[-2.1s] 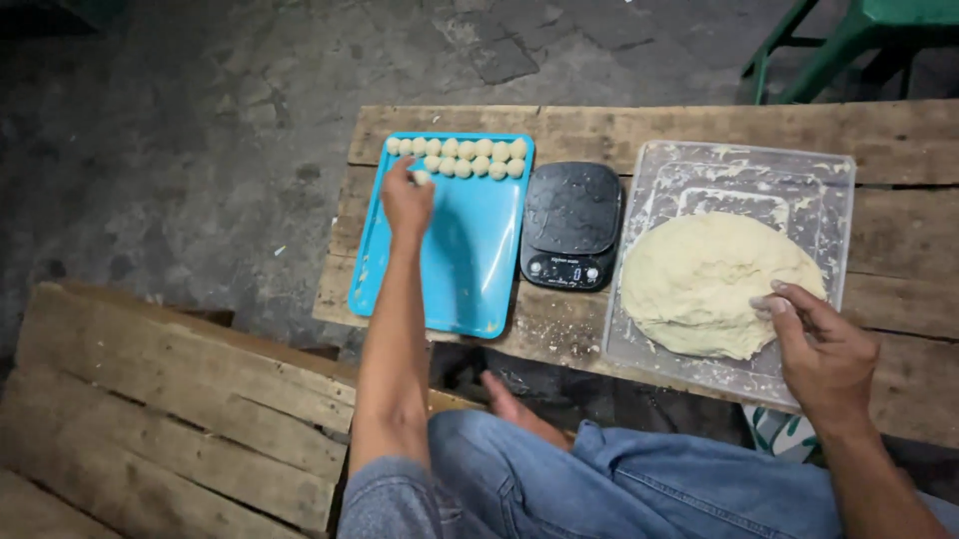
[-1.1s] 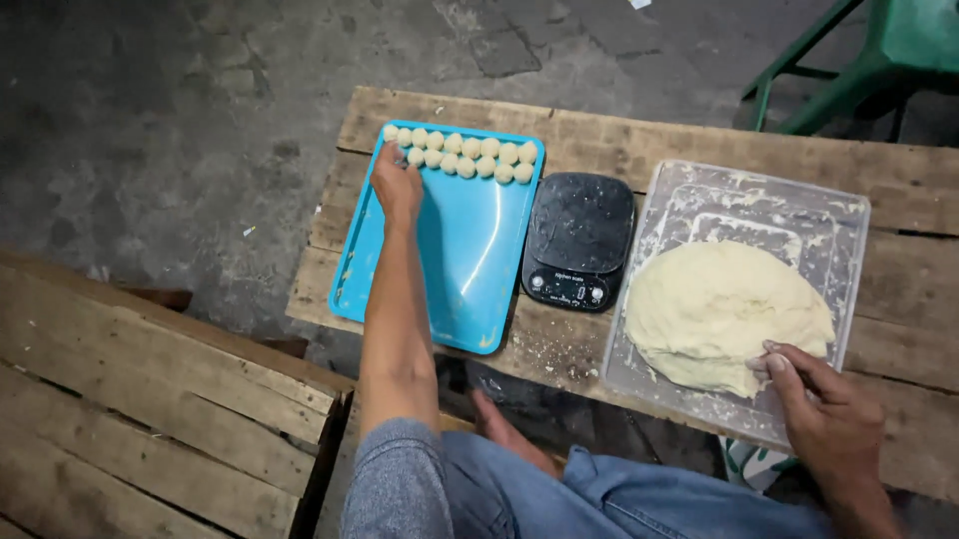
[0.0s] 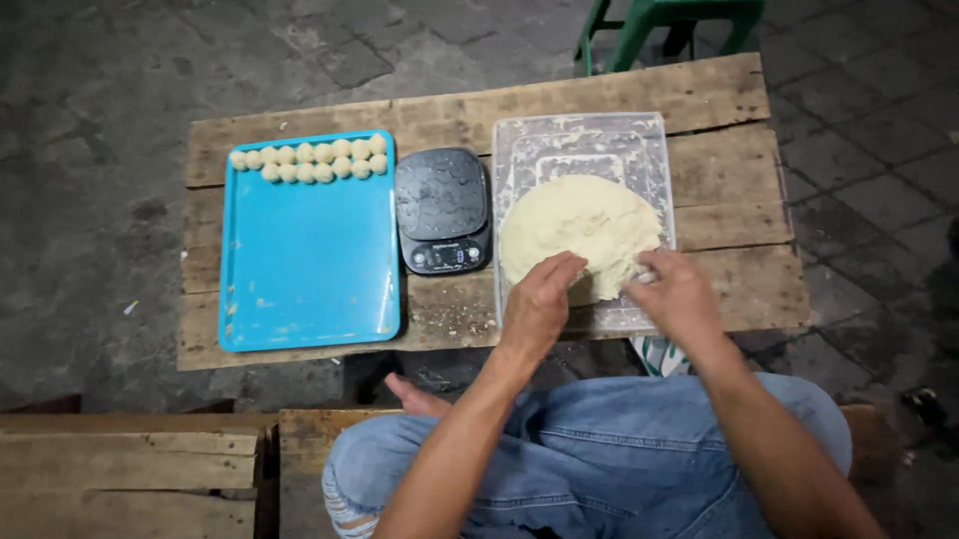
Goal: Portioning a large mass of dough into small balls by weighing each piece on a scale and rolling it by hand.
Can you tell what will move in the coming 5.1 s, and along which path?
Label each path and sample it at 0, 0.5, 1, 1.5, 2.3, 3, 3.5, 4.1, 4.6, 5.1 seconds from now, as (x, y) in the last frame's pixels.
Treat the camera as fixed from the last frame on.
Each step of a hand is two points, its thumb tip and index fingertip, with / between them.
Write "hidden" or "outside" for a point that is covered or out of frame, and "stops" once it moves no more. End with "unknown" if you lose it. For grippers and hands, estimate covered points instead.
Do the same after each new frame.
small dough portion: hidden hidden hidden (626, 272) (631, 276) (646, 267) (609, 262) (594, 262) (572, 249) (597, 259)
left hand: (568, 273)/(584, 263) (591, 301)/(599, 283) (597, 286)/(600, 276) (593, 287)/(598, 270) (593, 286)/(600, 270) (601, 294)/(600, 251) (621, 294)/(600, 255) (591, 270)/(587, 250) (582, 256)/(572, 240) (600, 273)/(597, 248)
right hand: (629, 289)/(637, 263) (607, 288)/(620, 276) (620, 291)/(628, 270) (626, 283)/(633, 263) (624, 281)/(630, 264) (655, 268)/(659, 252) (610, 264)/(618, 250) (627, 268)/(608, 250) (595, 295)/(585, 254) (614, 261)/(610, 247)

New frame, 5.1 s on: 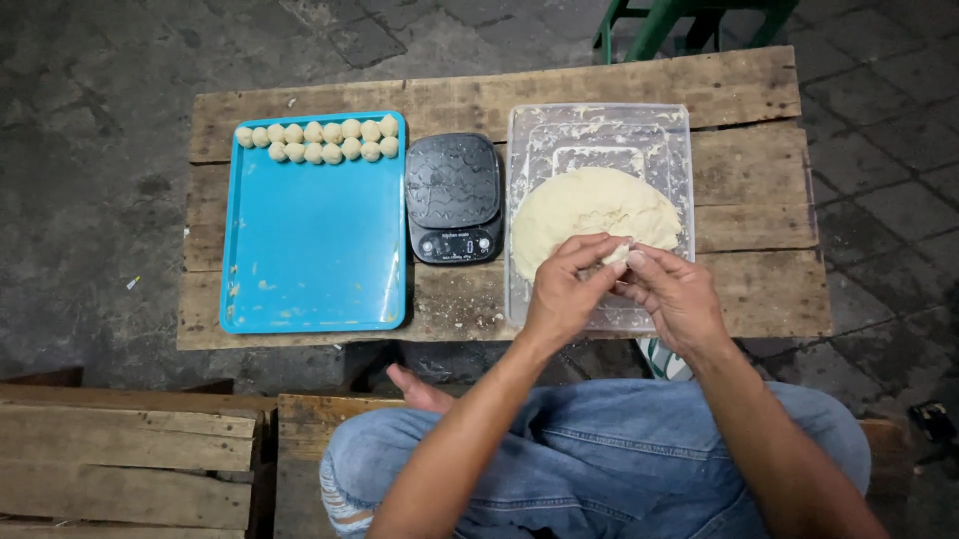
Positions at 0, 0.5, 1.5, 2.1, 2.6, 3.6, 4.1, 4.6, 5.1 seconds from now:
small dough portion: (616, 255) (625, 255) (610, 257) (613, 253) (508, 201) (454, 183) stops
left hand: (620, 270)/(618, 242) (609, 261)/(617, 244) (609, 263)/(589, 229) (609, 260)/(603, 249) (512, 212)/(502, 198) (440, 187)/(442, 175) (464, 177)/(455, 162) (601, 316)/(610, 298) (551, 264)/(553, 254)
right hand: (633, 257)/(629, 242) (643, 251)/(643, 241) (628, 256)/(625, 248) (629, 260)/(636, 243) (641, 237)/(637, 230) (640, 237)/(638, 232) (643, 231)/(647, 224) (620, 254)/(621, 251) (641, 276)/(653, 259)

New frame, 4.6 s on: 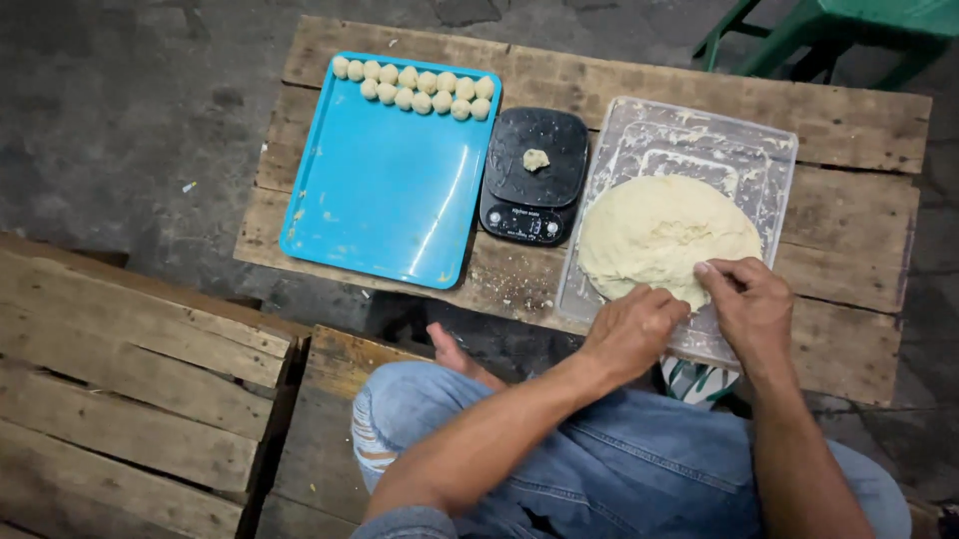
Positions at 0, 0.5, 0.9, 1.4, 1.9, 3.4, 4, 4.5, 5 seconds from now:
tiny scrap of dough: hidden hidden hidden hidden (750, 303) (677, 264) (672, 238) (591, 194) (529, 161)
left hand: (668, 325)/(681, 310) (630, 261)/(634, 252) (655, 283)/(659, 283) (664, 310)/(662, 309) (693, 313)/(703, 277) (672, 256)/(667, 243) (649, 243)/(659, 221) (640, 249)/(661, 215) (665, 272)/(657, 217)
right hand: (703, 269)/(704, 266) (714, 296)/(732, 282) (689, 312)/(708, 300) (708, 304)/(725, 291) (759, 306)/(773, 303) (688, 277)/(727, 244) (689, 243)/(690, 241) (565, 169)/(581, 165) (530, 169)/(531, 158)

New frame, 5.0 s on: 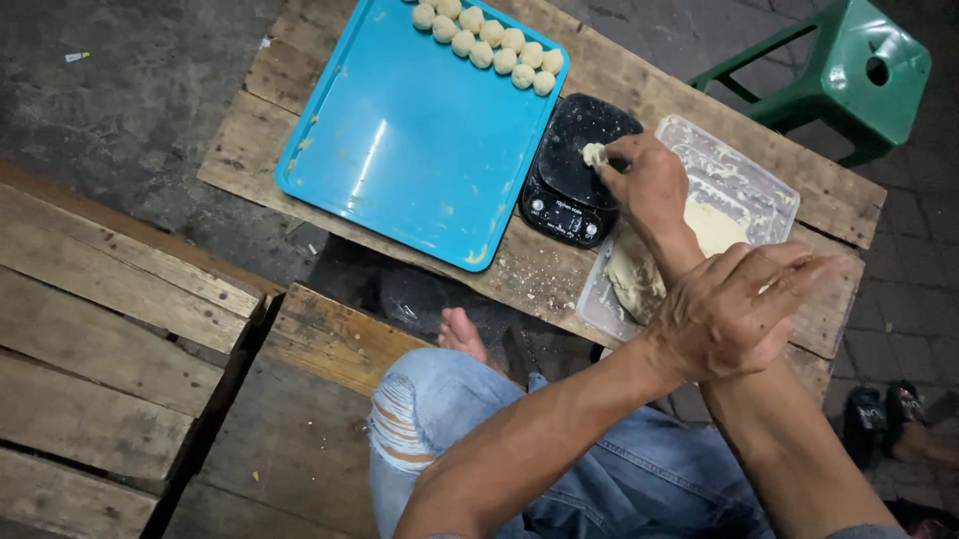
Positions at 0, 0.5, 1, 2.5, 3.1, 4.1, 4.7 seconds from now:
small dough portion: (593, 154) (593, 154) (593, 154) (597, 147) (699, 284) (723, 283) (725, 297)
left hand: (782, 309)/(837, 261) (753, 290)/(748, 286) (701, 302)/(706, 308) (604, 147)/(608, 143) (738, 297)/(730, 273) (750, 290)/(734, 287) (729, 287)/(723, 293)
right hand: (601, 164)/(604, 153) (719, 259)/(725, 243) (740, 316)/(740, 310) (769, 302)/(770, 290) (714, 294)/(711, 281) (734, 295)/(746, 282) (748, 299)/(766, 287)

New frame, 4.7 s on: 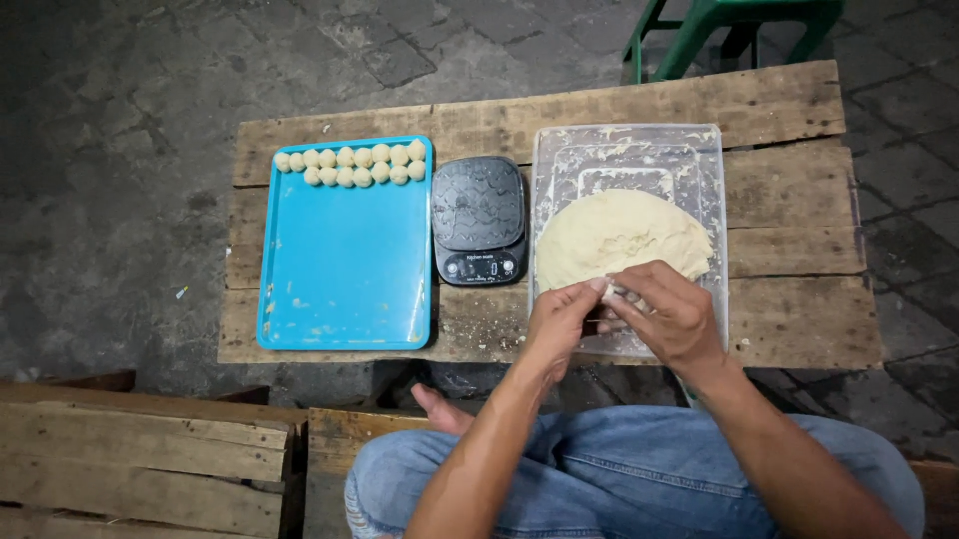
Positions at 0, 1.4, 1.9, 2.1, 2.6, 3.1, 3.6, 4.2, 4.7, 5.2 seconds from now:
small dough portion: (614, 290) (619, 285) (598, 313) (594, 346) hidden hidden hidden (598, 307) (638, 309) (549, 277)
left hand: (603, 283)/(613, 287) (609, 278)/(602, 255) (610, 277)/(621, 277) (572, 272)/(621, 262) (603, 332)/(631, 293) (558, 274)/(617, 252) (606, 307)/(624, 296) (590, 279)/(622, 266) (588, 285)/(580, 245) (565, 282)/(590, 277)
right hand: (604, 295)/(608, 279) (616, 299)/(619, 285) (582, 336)/(604, 277) (575, 362)/(572, 317) (568, 356)/(555, 284) (559, 385)/(548, 312) (570, 354)/(547, 284) (671, 267)/(661, 231) (656, 275)/(616, 268) (560, 379)/(547, 322)

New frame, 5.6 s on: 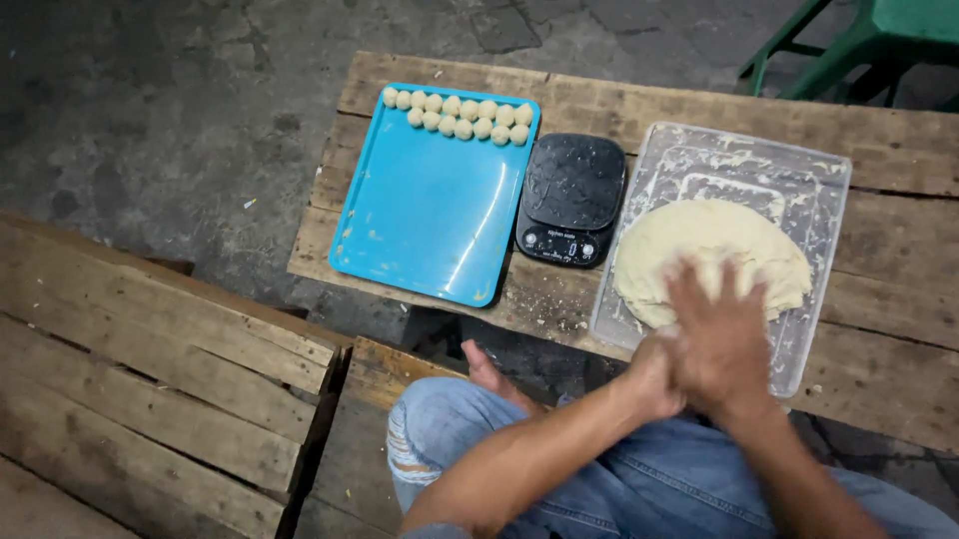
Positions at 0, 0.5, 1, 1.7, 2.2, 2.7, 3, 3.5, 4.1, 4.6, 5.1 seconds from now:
small dough portion: (583, 231) (512, 185) (400, 113) stops
small dough portion: hidden hidden hidden hidden hidden hidden hidden hidden hidden (785, 325) (764, 307)
left hand: (695, 303)/(709, 310) (531, 191)/(520, 174) (394, 110)/(400, 100) (399, 120)/(388, 104) (388, 111)/(372, 96) (688, 314)/(711, 282) (708, 338)/(730, 309) (702, 333)/(731, 317) (702, 339)/(735, 318) (691, 344)/(738, 305) (760, 336)/(762, 286)
right hand: (656, 336)/(666, 269) (739, 284)/(738, 256) (728, 277)/(728, 252) (724, 276)/(723, 255) (745, 273)/(751, 254) (784, 325)/(804, 301) (711, 352)/(758, 343) (738, 331)/(759, 322) (741, 327)/(767, 318) (782, 331)/(801, 314) (768, 309)/(772, 293)

